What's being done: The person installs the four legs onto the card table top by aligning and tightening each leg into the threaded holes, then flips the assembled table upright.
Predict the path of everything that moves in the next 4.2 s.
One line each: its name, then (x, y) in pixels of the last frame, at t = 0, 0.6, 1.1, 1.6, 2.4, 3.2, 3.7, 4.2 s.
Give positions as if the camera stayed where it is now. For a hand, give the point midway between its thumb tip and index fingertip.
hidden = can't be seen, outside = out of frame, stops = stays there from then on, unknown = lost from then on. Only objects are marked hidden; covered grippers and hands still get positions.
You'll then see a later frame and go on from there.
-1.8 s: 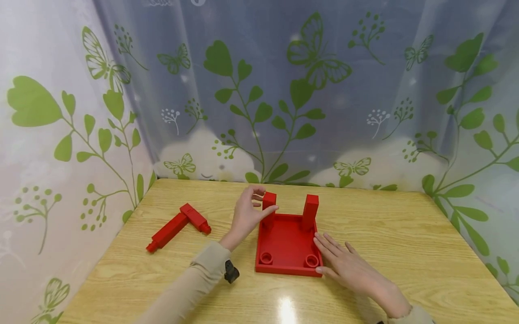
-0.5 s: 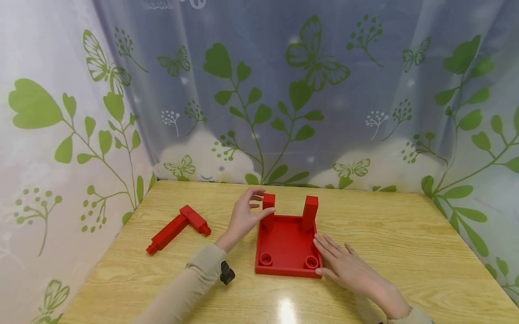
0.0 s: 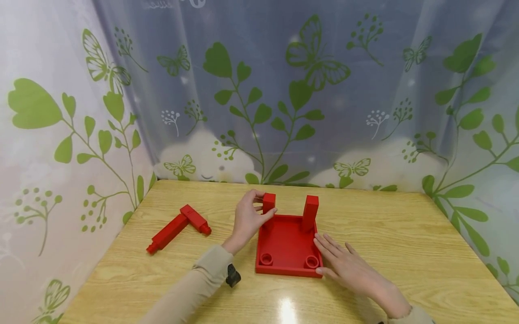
red table leg: (195, 220) (195, 220) (195, 220) (195, 220) (200, 222) (206, 219) (207, 218) (211, 217)
left hand: (271, 201) (267, 201) (248, 202) (217, 207) (207, 210) (213, 208) (213, 207) (218, 208)

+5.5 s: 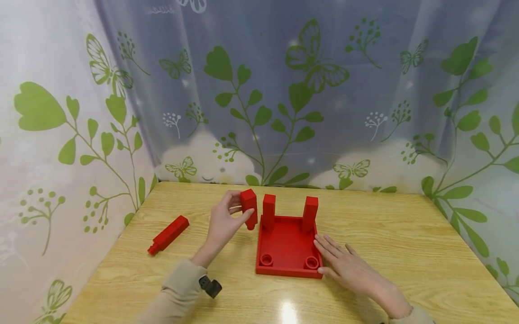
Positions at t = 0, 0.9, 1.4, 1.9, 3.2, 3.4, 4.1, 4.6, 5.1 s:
red table leg: (250, 209) (311, 233) (315, 245) stops
left hand: (251, 201) (308, 223) (314, 233) (315, 236) (316, 235) (316, 234) (320, 234) (318, 235) (315, 234)

